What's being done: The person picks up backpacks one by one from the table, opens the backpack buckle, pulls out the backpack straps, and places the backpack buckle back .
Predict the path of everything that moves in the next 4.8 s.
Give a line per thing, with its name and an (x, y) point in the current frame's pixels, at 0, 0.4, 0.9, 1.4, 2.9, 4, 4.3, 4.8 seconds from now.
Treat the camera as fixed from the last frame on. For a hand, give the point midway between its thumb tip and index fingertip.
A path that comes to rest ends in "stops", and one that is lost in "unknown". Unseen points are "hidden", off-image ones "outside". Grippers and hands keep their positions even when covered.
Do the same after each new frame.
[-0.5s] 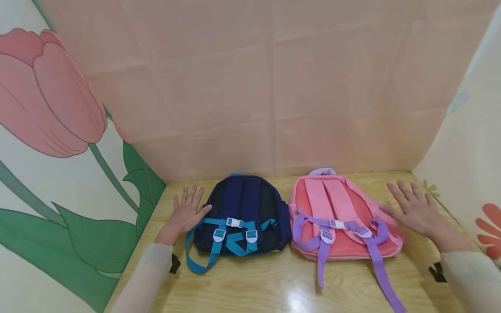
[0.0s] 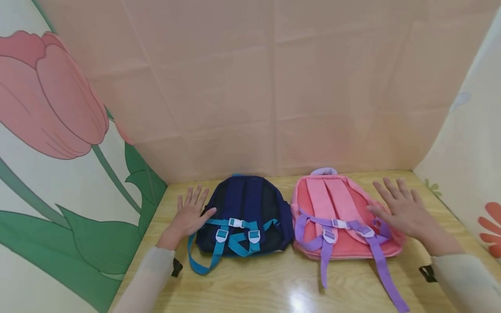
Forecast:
left hand: (220, 199) (226, 201) (231, 204) (235, 211) (242, 221) stops
right hand: (383, 195) (365, 196) (345, 198) (323, 202) (270, 208) (254, 218) (251, 220) (249, 223)

